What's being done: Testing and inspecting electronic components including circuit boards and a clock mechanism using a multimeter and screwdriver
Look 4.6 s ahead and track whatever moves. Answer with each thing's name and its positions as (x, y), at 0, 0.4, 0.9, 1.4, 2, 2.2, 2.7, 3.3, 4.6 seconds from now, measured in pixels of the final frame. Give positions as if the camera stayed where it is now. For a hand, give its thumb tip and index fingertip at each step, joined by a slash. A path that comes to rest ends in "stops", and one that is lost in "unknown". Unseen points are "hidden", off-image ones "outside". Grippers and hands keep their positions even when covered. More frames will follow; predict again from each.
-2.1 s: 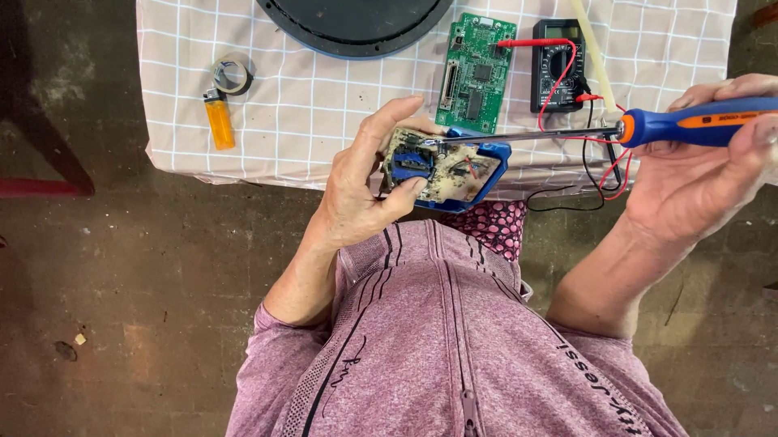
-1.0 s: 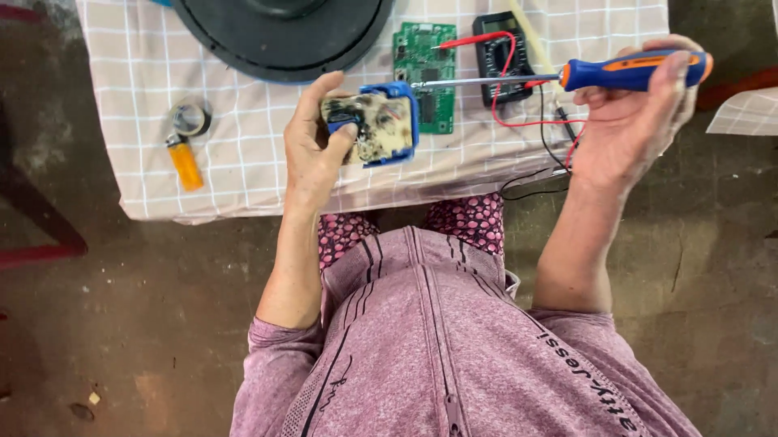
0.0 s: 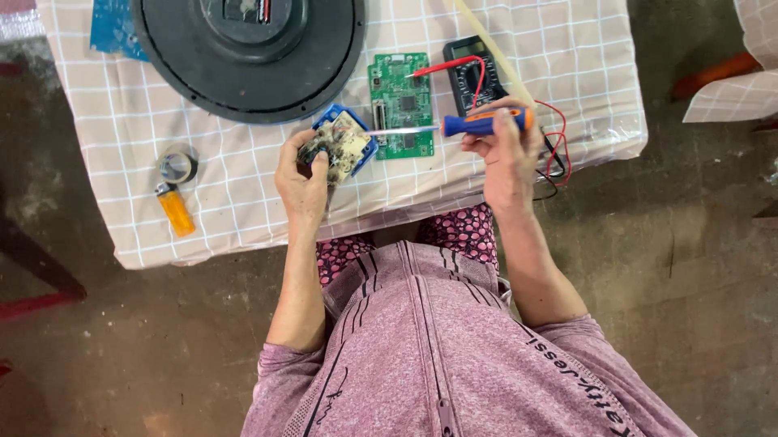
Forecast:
blue and orange screwdriver: (459, 125) (459, 129) (459, 140) (453, 143) (458, 141) (456, 142) (456, 141) (557, 128) (562, 114)
blue plastic module with scorched beige board: (338, 144) (341, 146) (342, 148) (343, 152) (310, 172) (262, 174) (240, 167) stops
black multimeter with test leads: (474, 78) (474, 78) (474, 78) (474, 78) (474, 78) (474, 78) (474, 78) (474, 78) (495, 78)
long pale yellow glue stick: (495, 51) (495, 51) (495, 51) (495, 51) (495, 51) (495, 51) (495, 51) (495, 51) (502, 30)
left hand: (323, 156)/(313, 133) (349, 169)/(314, 137) (347, 178)/(314, 138) (352, 186)/(315, 141) (324, 195)/(279, 168) (290, 194)/(239, 177) (270, 182)/(220, 169) (374, 140)/(353, 110) (394, 120)/(390, 103)
right hand: (505, 108)/(498, 106) (502, 115)/(497, 112) (501, 124)/(495, 121) (496, 129)/(491, 125) (508, 127)/(493, 127) (509, 127)/(492, 127) (508, 124)/(490, 124) (569, 81)/(566, 75) (485, 83)/(520, 28)

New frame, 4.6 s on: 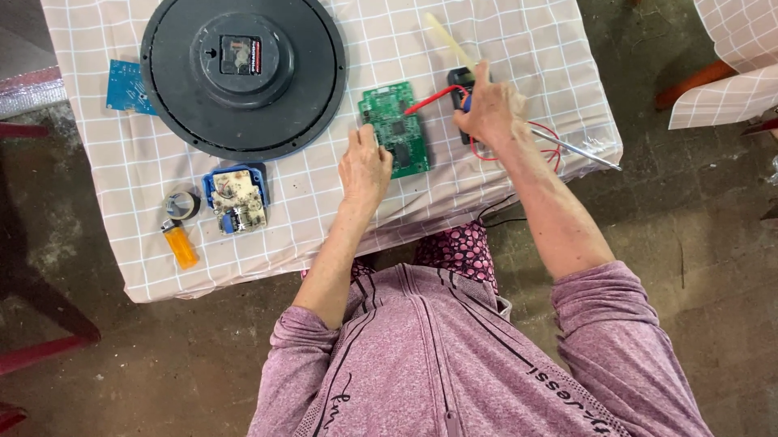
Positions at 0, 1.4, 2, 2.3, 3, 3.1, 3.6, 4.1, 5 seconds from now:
blue and orange screwdriver: (535, 132) (564, 113) (587, 106) (490, 90) (398, 177) (412, 184) (445, 166) (456, 159) (481, 115)
green circuit board: (394, 130) (417, 125) (417, 125) (417, 125) (417, 125) (417, 125) (416, 119) (416, 121) (450, 60)
black multimeter with test leads: (468, 106) (502, 103) (496, 105) stops
long pale yellow glue stick: (468, 63) (510, 55) (524, 66) (511, 70) stops
left hand: (379, 150)/(374, 135) (262, 172)/(262, 166) (269, 166)/(277, 164) (277, 166)/(270, 153) (182, 107)/(172, 116) (181, 106)/(175, 117) (161, 99)/(163, 104) (180, 98)/(168, 110) (207, 113)/(197, 113)
right hand: (460, 111)/(486, 60) (504, 75)/(529, 65) (531, 74)/(548, 72) (443, 60)/(457, 58) (352, 142)/(365, 137) (366, 153)/(381, 138) (405, 137)/(414, 123) (397, 142)/(424, 132) (429, 84)/(444, 77)

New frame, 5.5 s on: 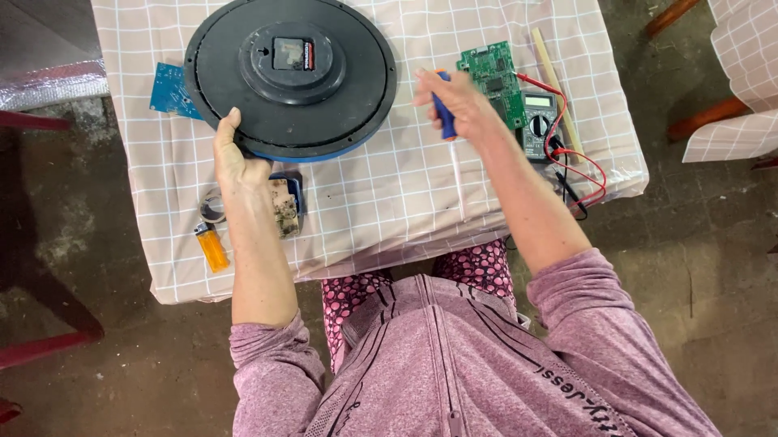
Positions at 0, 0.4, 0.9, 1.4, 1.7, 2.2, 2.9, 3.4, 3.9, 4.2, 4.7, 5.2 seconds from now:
blue and orange screwdriver: (449, 131) (417, 136) (497, 206) (507, 219) (509, 219) (506, 218) (514, 203) (457, 238) (447, 238) (447, 235) (443, 247) (438, 264)
round black wall clock: (291, 69) (294, 74) (368, 145) (388, 154) (388, 152) (385, 152) (383, 162) stops
left hand: (238, 110)/(234, 105) (246, 114)/(240, 115) (316, 188)/(302, 178) (341, 195)/(318, 186) (330, 194)/(295, 187) (329, 196)/(295, 183) (394, 237)/(360, 213) (399, 249)/(363, 217) (370, 257)/(332, 233) (357, 258)/(324, 242) (406, 258)/(387, 232) (439, 271)/(428, 226)
right hand: (415, 77)/(420, 94) (390, 91)/(401, 93) (462, 169)/(475, 167) (475, 179)/(489, 181) (471, 182)/(485, 185) (465, 182)/(477, 190) (521, 159)/(520, 148) (459, 213)/(458, 187) (449, 214)/(449, 193) (450, 218)/(451, 193) (431, 268)/(425, 234) (425, 300)/(413, 246)

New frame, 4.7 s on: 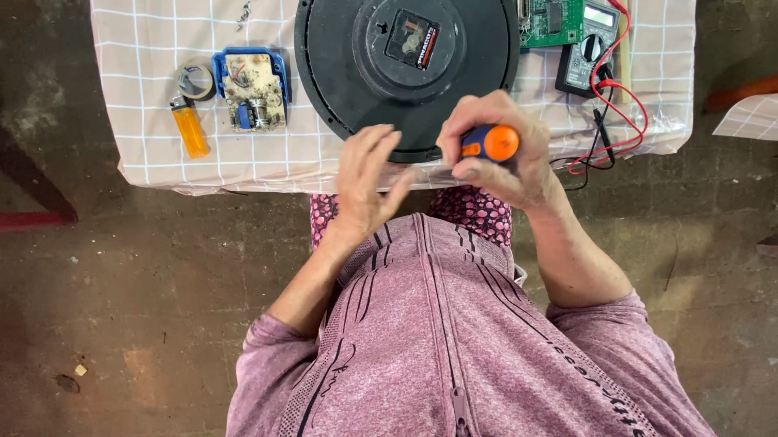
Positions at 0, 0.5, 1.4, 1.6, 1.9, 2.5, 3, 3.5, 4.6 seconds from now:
blue and orange screwdriver: (469, 146) (457, 168) (457, 180) (455, 169) (467, 162) (467, 160) (472, 143) stops
left hand: (413, 170)/(397, 135) (453, 181)/(451, 125) (452, 192)/(473, 159) (464, 196)/(462, 150) (464, 178)/(475, 150) (461, 176)/(481, 145) (434, 169)/(415, 125) (424, 154)/(412, 126) (485, 178)/(494, 118)
right hand: (451, 168)/(450, 127) (438, 202)/(435, 137) (486, 186)/(459, 191) (487, 176)/(470, 171) (501, 174)/(462, 165) (512, 154)/(470, 154) (474, 154)/(548, 144) (505, 157)/(506, 140) (505, 154)/(508, 134)

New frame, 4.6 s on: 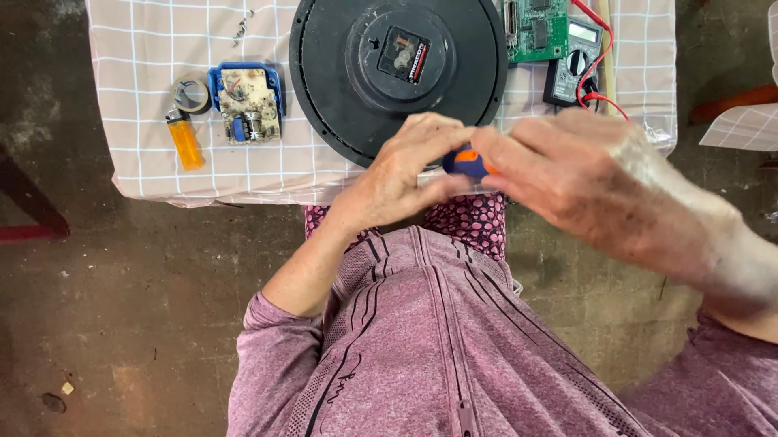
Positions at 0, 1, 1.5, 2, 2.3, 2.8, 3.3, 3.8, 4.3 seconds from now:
blue and orange screwdriver: (457, 163) (462, 183) (486, 140) (470, 138) (466, 141) (463, 147) (462, 144) (461, 138) (452, 153)
left hand: (470, 191)/(477, 134) (420, 180)/(399, 133) (406, 173)/(389, 124) (408, 155)/(383, 114) stops
right hand: (487, 167)/(489, 149) (491, 205)/(477, 180) (518, 165)/(526, 125) (506, 153)/(499, 119) (495, 161)/(495, 124) (487, 169)/(489, 131) (483, 166)/(492, 129) (464, 154)/(502, 126) (462, 175)/(469, 145)

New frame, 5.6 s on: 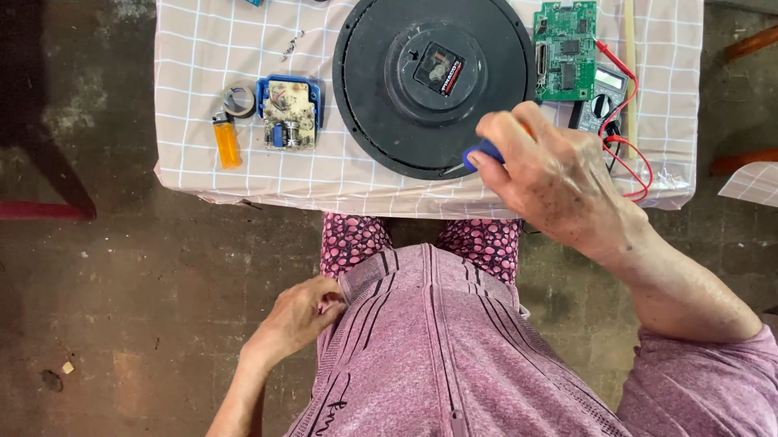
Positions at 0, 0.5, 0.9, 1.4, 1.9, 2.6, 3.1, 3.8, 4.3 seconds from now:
blue and orange screwdriver: (478, 155) (478, 164) (477, 157) (472, 166) (480, 168) (507, 168) (502, 166) (486, 167) (495, 154)
left hand: (342, 308)/(346, 305) (315, 323)/(336, 324) (358, 257)/(359, 254) (463, 180)/(474, 118) (500, 177)/(499, 147) (529, 188)/(523, 148) (187, 123)/(180, 138) (197, 122)/(190, 135) (177, 131)/(154, 118)
right hand: (474, 152)/(491, 136) (498, 168)/(487, 139) (481, 148)/(495, 123) (477, 165)/(489, 145) (490, 168)/(502, 147) (530, 177)/(541, 152) (527, 164)/(531, 145) (501, 155)/(510, 127) (522, 136)/(548, 129)

